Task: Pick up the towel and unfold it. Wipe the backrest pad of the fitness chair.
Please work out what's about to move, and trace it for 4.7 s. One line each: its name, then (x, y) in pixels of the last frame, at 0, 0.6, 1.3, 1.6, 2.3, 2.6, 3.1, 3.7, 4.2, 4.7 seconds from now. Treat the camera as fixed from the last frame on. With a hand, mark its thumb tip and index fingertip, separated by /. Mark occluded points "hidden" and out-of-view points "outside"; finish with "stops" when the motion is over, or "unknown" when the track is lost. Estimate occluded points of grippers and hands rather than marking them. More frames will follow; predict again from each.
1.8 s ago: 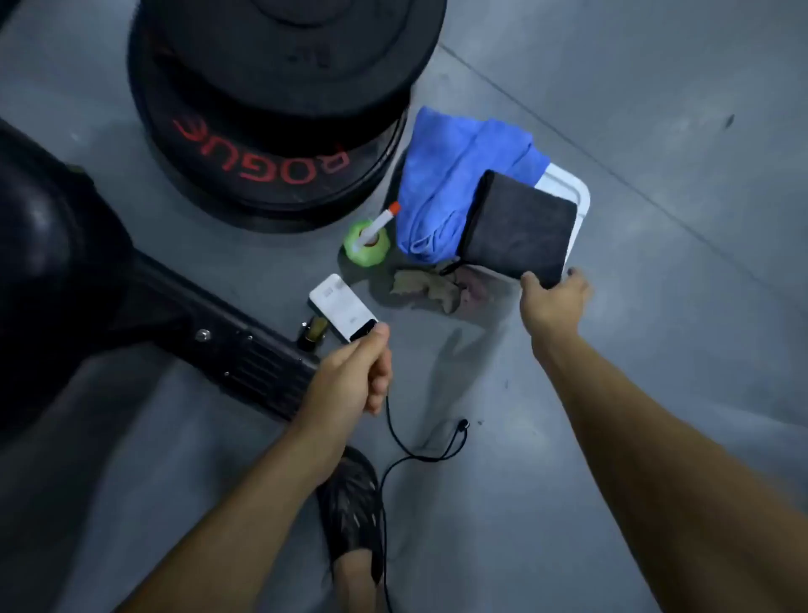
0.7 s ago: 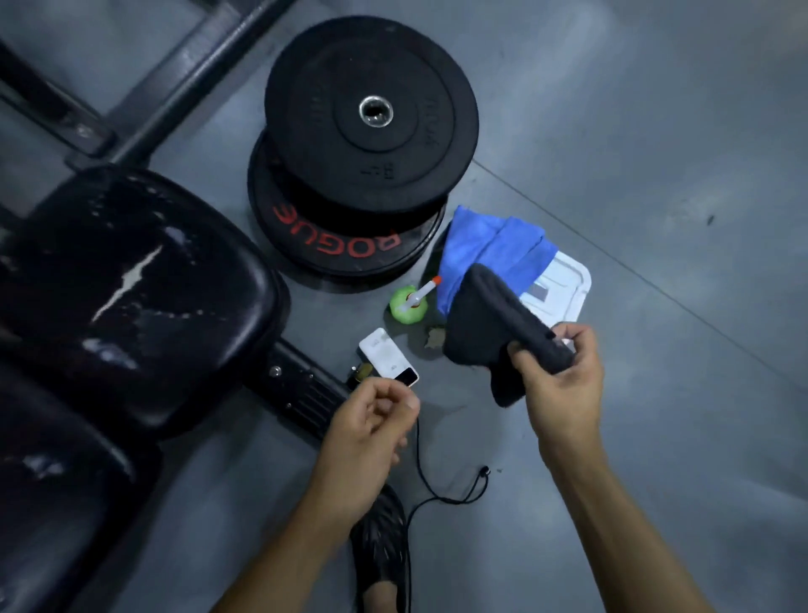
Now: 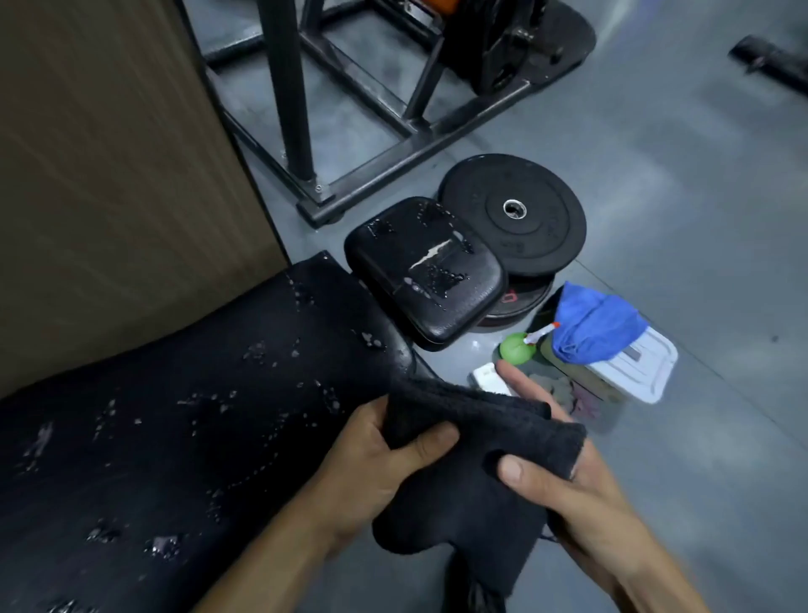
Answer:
dark gray towel: (473, 474) (433, 404) (518, 457) (568, 456) (529, 315) (490, 291) (477, 273) (450, 329) (446, 324) (470, 279)
left hand: (455, 436)/(459, 412) (426, 374)/(429, 352) (422, 412)/(420, 400) (424, 471)/(423, 457) (416, 407)/(417, 376) (395, 351)/(396, 333) (384, 312)/(388, 306) (339, 376)/(344, 362) (356, 359)/(362, 345) (363, 333)/(372, 319)
right hand: (509, 477)/(504, 371) (440, 396)/(424, 352) (548, 435)/(506, 416) (590, 444)/(556, 419) (527, 277)/(519, 281) (490, 252)/(484, 268) (471, 248)/(469, 240) (424, 374)/(403, 330) (415, 372)/(392, 326) (452, 281)/(441, 246)

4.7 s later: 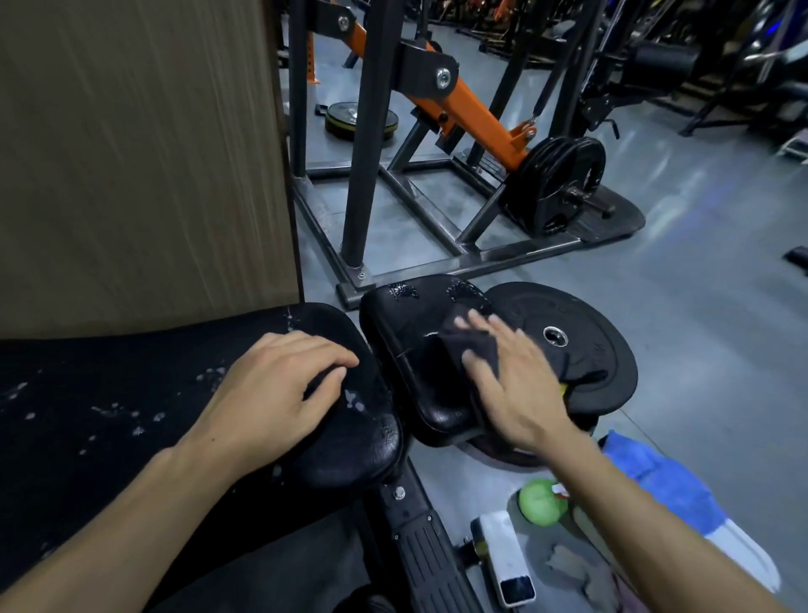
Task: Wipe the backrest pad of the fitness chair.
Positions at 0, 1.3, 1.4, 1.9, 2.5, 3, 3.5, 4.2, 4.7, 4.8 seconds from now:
dark gray towel: (492, 358) (479, 314) (465, 294) (418, 273) (384, 288) (432, 292) (539, 379) (437, 284) (422, 320) (423, 330)
left hand: (342, 372)/(359, 364) (343, 332)/(359, 328) (341, 332)/(358, 327) (301, 335)/(319, 329) (299, 335)/(317, 330) (320, 333)/(335, 332) (326, 354)/(339, 352) (308, 355)/(325, 351) (278, 388)/(300, 380) (289, 400)/(311, 392)
right hand: (471, 351)/(465, 315) (476, 283)/(477, 290) (461, 264)/(464, 278) (399, 263)/(410, 287) (347, 297)/(348, 279) (421, 276)/(411, 269) (543, 377)/(530, 361) (413, 293)/(402, 268) (402, 325)/(393, 304) (379, 351)/(371, 316)

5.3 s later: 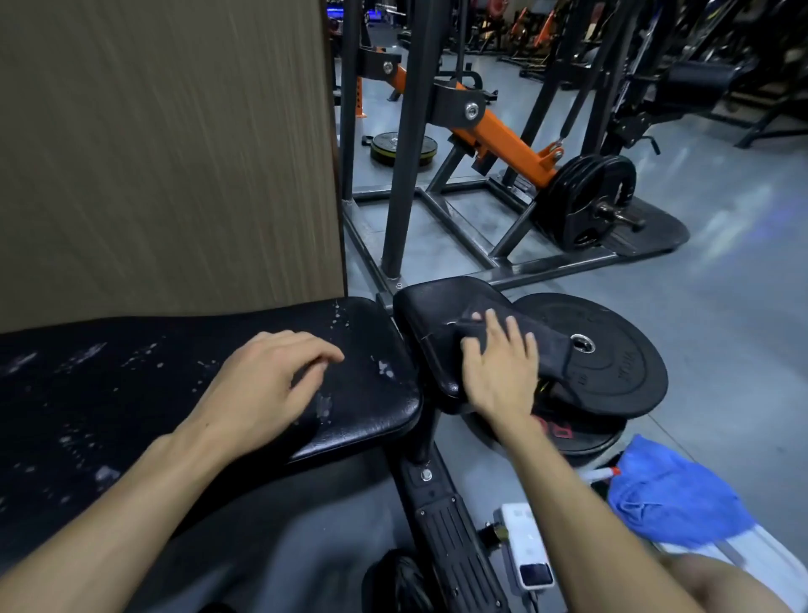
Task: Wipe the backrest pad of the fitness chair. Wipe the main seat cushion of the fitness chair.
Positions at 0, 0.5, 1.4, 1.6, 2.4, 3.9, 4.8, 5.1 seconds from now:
dark gray towel: (505, 348) (486, 361) (385, 351) (373, 342) (323, 416) (210, 473) (238, 406) (300, 350)
left hand: (320, 370)/(340, 365) (262, 391)/(287, 380) (220, 384)/(242, 360) (231, 386)/(252, 369) (185, 428)/(211, 405) (95, 470)/(153, 428) (77, 388)/(123, 367) (61, 376)/(107, 356)
right hand: (472, 340)/(482, 315) (442, 379)/(440, 344) (360, 333)/(357, 311) (355, 343)/(355, 315) (290, 479)/(278, 408) (156, 557)/(159, 473) (206, 461)/(208, 408) (262, 384)/(283, 350)

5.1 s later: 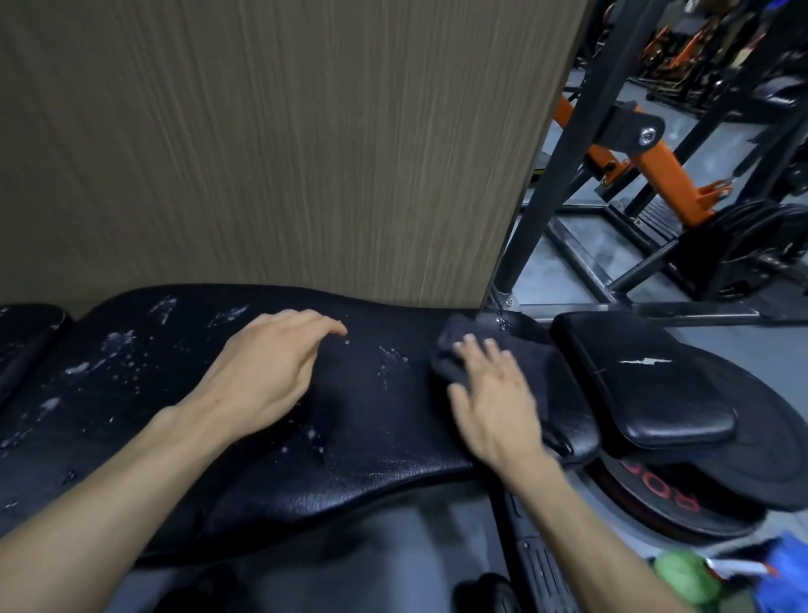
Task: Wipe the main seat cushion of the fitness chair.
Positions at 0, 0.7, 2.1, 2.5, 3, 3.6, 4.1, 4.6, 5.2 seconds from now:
dark gray towel: (490, 360) (512, 319) (404, 342) (377, 350) (358, 302) (320, 301) (310, 324) (279, 325) (359, 344)
left hand: (309, 341)/(340, 331) (332, 344)/(363, 335) (292, 337)/(322, 324) (273, 341)/(307, 329) (247, 338)/(280, 325) (216, 325)/(250, 309) (198, 329)/(236, 310) (173, 335)/(213, 315) (146, 396)/(192, 372)
right hand: (458, 386)/(463, 354) (520, 319)/(517, 320) (386, 360)/(377, 332) (362, 370)/(361, 336) (335, 299)/(344, 293) (293, 307)/(297, 298) (278, 330)/(290, 318) (277, 318)/(275, 343) (364, 328)/(362, 355)

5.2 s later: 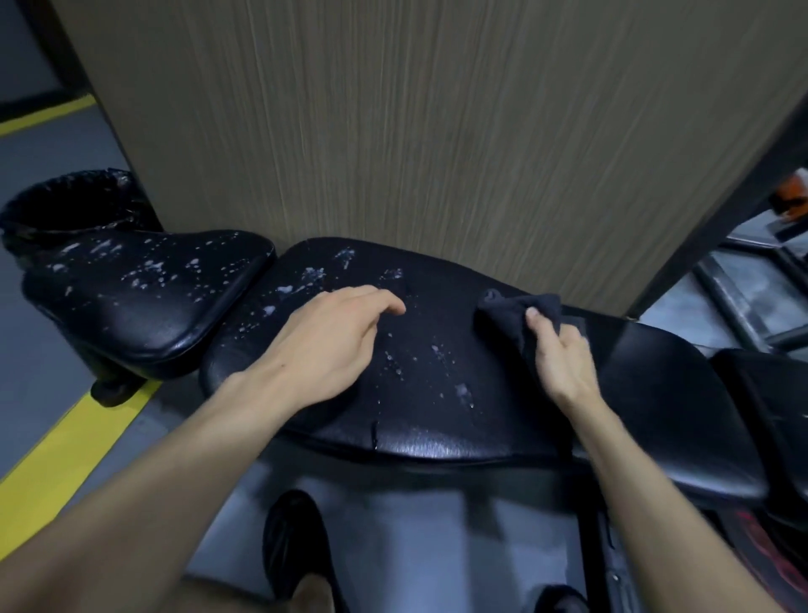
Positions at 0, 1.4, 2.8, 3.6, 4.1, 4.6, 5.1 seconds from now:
dark gray towel: (523, 322) (331, 433) (439, 315) (361, 374) (417, 297) (367, 268) (355, 247)
left hand: (368, 317)/(398, 307) (194, 421)/(227, 387) (249, 279)/(287, 276) (194, 329)/(233, 307) (200, 297)/(234, 283) (231, 261)/(262, 255) (238, 245)/(267, 241)
right hand: (534, 308)/(521, 333) (266, 478)/(301, 407) (414, 323)/(444, 296) (333, 404)/(338, 368) (381, 294)/(410, 279) (343, 276)/(354, 257) (342, 248)/(349, 249)

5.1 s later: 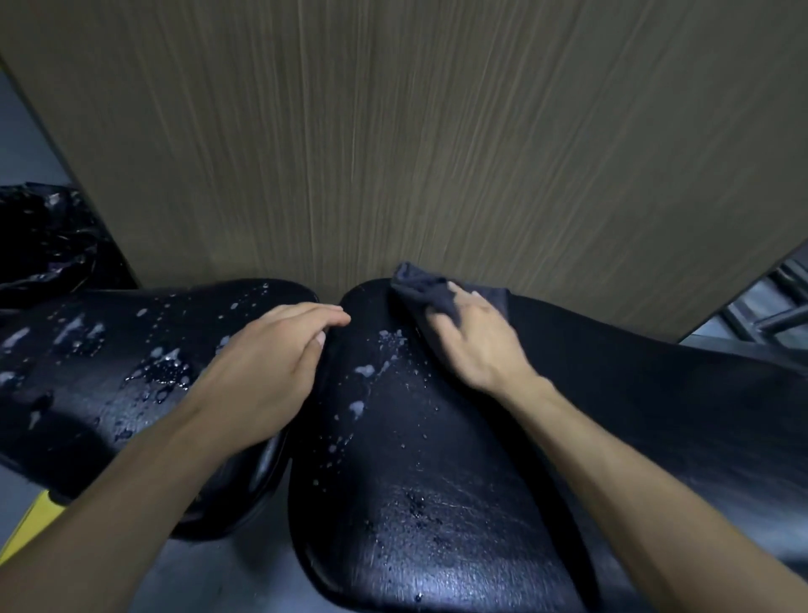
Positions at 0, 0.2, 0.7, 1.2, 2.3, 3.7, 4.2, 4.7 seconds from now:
dark gray towel: (444, 301) (508, 299) (362, 305) (380, 293) (437, 543) (333, 436) (317, 401) (330, 342)
left hand: (317, 330)/(350, 315) (293, 328)/(326, 315) (239, 305)/(272, 292) (197, 316)/(238, 303) (260, 388)/(311, 379) (74, 406)/(157, 379) (140, 314)/(196, 307) (197, 299)/(242, 298)
right hand: (436, 308)/(429, 300) (503, 285)/(500, 297) (362, 304)/(360, 298) (374, 277)/(379, 299) outside/(420, 514) (272, 492)/(290, 413) (268, 444)/(288, 376) (288, 364)/(319, 324)

